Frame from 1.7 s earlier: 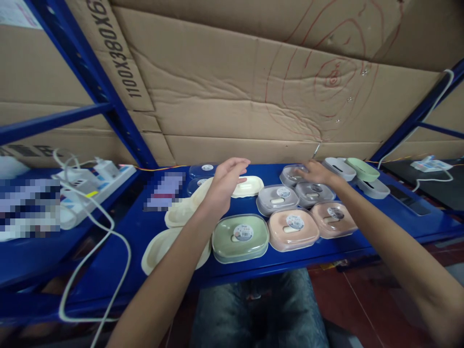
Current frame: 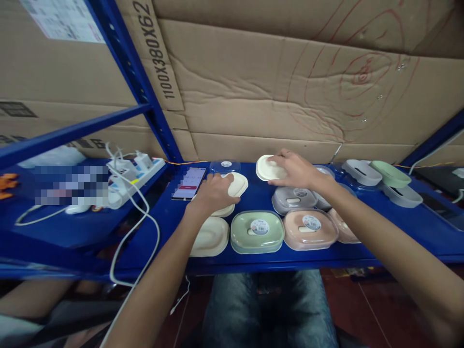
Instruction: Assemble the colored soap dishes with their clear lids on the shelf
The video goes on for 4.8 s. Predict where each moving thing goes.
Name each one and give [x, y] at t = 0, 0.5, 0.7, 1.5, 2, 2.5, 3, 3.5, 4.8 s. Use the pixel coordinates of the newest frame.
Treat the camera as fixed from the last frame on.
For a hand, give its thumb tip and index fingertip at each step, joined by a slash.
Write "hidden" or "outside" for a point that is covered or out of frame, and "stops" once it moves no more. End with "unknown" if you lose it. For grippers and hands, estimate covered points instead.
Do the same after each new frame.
cream soap dish base: [271, 168] [300, 163] [311, 166] [277, 157] [273, 162] [273, 178] [270, 177] [273, 168] [280, 167]
cream soap dish base: [233, 185] [253, 177] [260, 182] [261, 191] stops
gray slotted soap dish tray: [362, 172] [362, 172] [362, 172] [357, 164] [356, 165] [279, 158] [269, 164] [272, 165] [278, 164]
left hand: [238, 199]/[232, 183] [253, 191]/[249, 174] [267, 187]/[256, 177] [260, 160]/[262, 154] [257, 163]/[265, 156] [255, 160]/[266, 155] [266, 167]/[264, 160] [271, 164]/[264, 155] [265, 160]/[267, 158]
right hand: [270, 182]/[266, 161] [291, 178]/[291, 156] [299, 182]/[299, 160] [342, 156]/[341, 151] [361, 167]/[361, 169] [293, 177]/[285, 170] [282, 186]/[273, 180] [284, 162]/[286, 158] [288, 159]/[285, 163]

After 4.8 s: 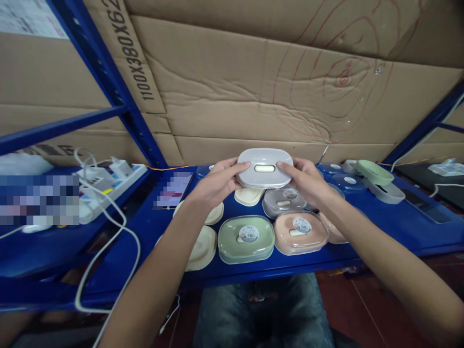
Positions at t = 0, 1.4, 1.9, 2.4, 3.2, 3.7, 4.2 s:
cream soap dish base: [265, 171] [253, 172] [257, 173] hidden hidden hidden hidden
gray slotted soap dish tray: [265, 167] [253, 168] [256, 169] [256, 173] [253, 173] stops
clear lid with round sticker: [347, 182] [340, 179] [338, 153] [258, 169] [254, 170] stops
left hand: [252, 164]/[254, 161] [240, 159]/[248, 154] [244, 158]/[253, 156] [247, 158]/[260, 159] [260, 164]/[253, 163] [249, 159]/[247, 157] [245, 159]/[249, 161]
right hand: [275, 161]/[273, 166] [330, 185]/[344, 179] [320, 161]/[332, 151] [247, 190]/[256, 159] [243, 192]/[252, 156] [280, 170]/[281, 144] [303, 166]/[301, 161]

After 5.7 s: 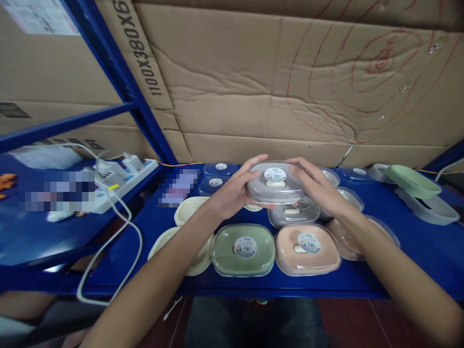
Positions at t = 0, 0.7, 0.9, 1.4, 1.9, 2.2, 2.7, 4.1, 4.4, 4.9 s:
cream soap dish base: [253, 206] [253, 206] [253, 206] [253, 206] [253, 206] [253, 206] [253, 206] [253, 206] [253, 206] [261, 195]
gray slotted soap dish tray: [275, 184] [274, 188] [275, 187] [275, 186] [278, 180] [275, 154] [282, 169] stops
clear lid with round sticker: [275, 180] [274, 183] [275, 182] [275, 181] [277, 178] [275, 150] [281, 166] stops
left hand: [264, 172]/[268, 157] [268, 175]/[272, 166] [269, 176]/[271, 168] [270, 176]/[269, 164] [269, 172]/[267, 160] [267, 148]/[265, 138] [278, 159]/[271, 162] [225, 196]/[224, 182] [228, 194]/[228, 181] [263, 201]/[255, 185]
right hand: [286, 167]/[282, 166] [286, 170]/[281, 165] [285, 170]/[280, 165] [288, 167]/[282, 160] [291, 163]/[285, 159] [332, 141]/[320, 141] [340, 140]/[322, 141] [332, 145]/[318, 145] [330, 144]/[318, 147] [347, 138]/[339, 142]

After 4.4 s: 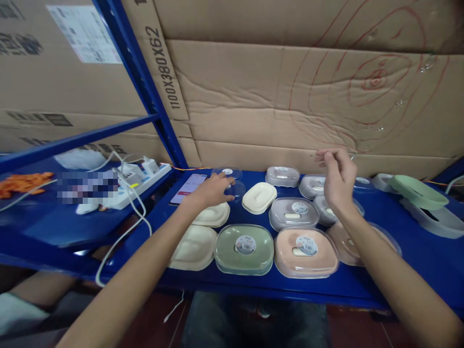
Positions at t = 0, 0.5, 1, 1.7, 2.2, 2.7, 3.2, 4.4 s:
cream soap dish base: [259, 197] [261, 197] [262, 197] [261, 178] [270, 161] [291, 177] [269, 163] [289, 188]
green slotted soap dish tray: [419, 191] [419, 191] [419, 191] [416, 161] [319, 164] [318, 186] [337, 152] [293, 182]
left hand: [232, 197]/[234, 186] [266, 205]/[258, 190] [273, 208]/[258, 196] [264, 190]/[256, 177] [266, 172]/[268, 161] [288, 193]/[291, 172] [270, 169]/[261, 162] [280, 183]/[284, 175]
right hand: [327, 153]/[317, 155] [343, 147]/[336, 150] [453, 153]/outside [405, 169]/[415, 168] [331, 178]/[330, 170] [322, 196]/[320, 176] [351, 160]/[353, 157] [307, 209]/[301, 194]

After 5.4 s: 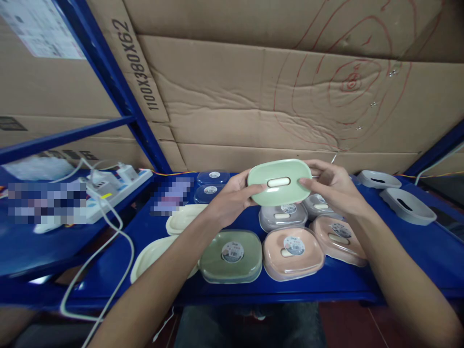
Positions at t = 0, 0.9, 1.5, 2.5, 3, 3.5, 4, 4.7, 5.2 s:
cream soap dish base: [278, 184] [315, 151] [307, 157] [297, 168] [292, 173] hidden hidden hidden hidden
green slotted soap dish tray: [279, 182] [316, 147] [308, 154] [298, 166] [293, 172] [285, 186] stops
clear lid with round sticker: [208, 193] [220, 194] [222, 194] [227, 191] [231, 168] [278, 187] [274, 184] [275, 187] [279, 188]
left hand: [272, 185]/[272, 173] [229, 197]/[232, 183] [224, 205]/[228, 181] [236, 204]/[226, 184] [242, 180]/[229, 160] [287, 217]/[285, 168] [282, 212]/[280, 163] [283, 217]/[281, 166] [289, 216]/[288, 164]
right hand: [298, 188]/[295, 167] [333, 150]/[334, 151] [325, 153]/[326, 154] [309, 165]/[312, 166] [306, 171]/[309, 174] [298, 198]/[293, 186] [301, 187]/[287, 185] [301, 191]/[286, 186] [295, 192]/[284, 182]

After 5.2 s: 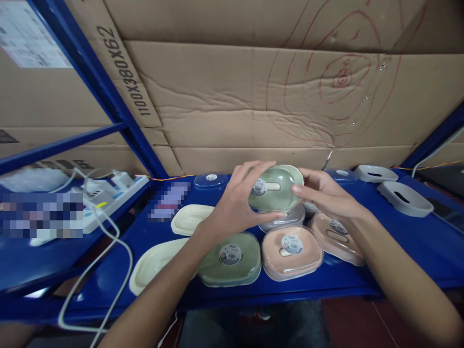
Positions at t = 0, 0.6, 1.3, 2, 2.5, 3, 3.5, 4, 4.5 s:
green slotted soap dish tray: [277, 188] [276, 184] [254, 188] [274, 193] [275, 193] [276, 193] [274, 193] stops
clear lid with round sticker: [272, 189] [275, 183] [254, 185] [274, 190] [275, 190] [276, 190] [273, 190] stops
left hand: [284, 215]/[280, 164] [258, 175]/[263, 170] [254, 172]/[246, 183] [267, 185]/[261, 186] [277, 188]/[261, 191] [274, 188]/[272, 179] [267, 204]/[276, 187] [266, 204]/[274, 184] [264, 208]/[274, 183]
right hand: [288, 192]/[278, 182] [296, 187]/[296, 181] [298, 165]/[301, 167] [296, 168]/[298, 170] [295, 169]/[297, 172] [294, 169]/[296, 174] stops

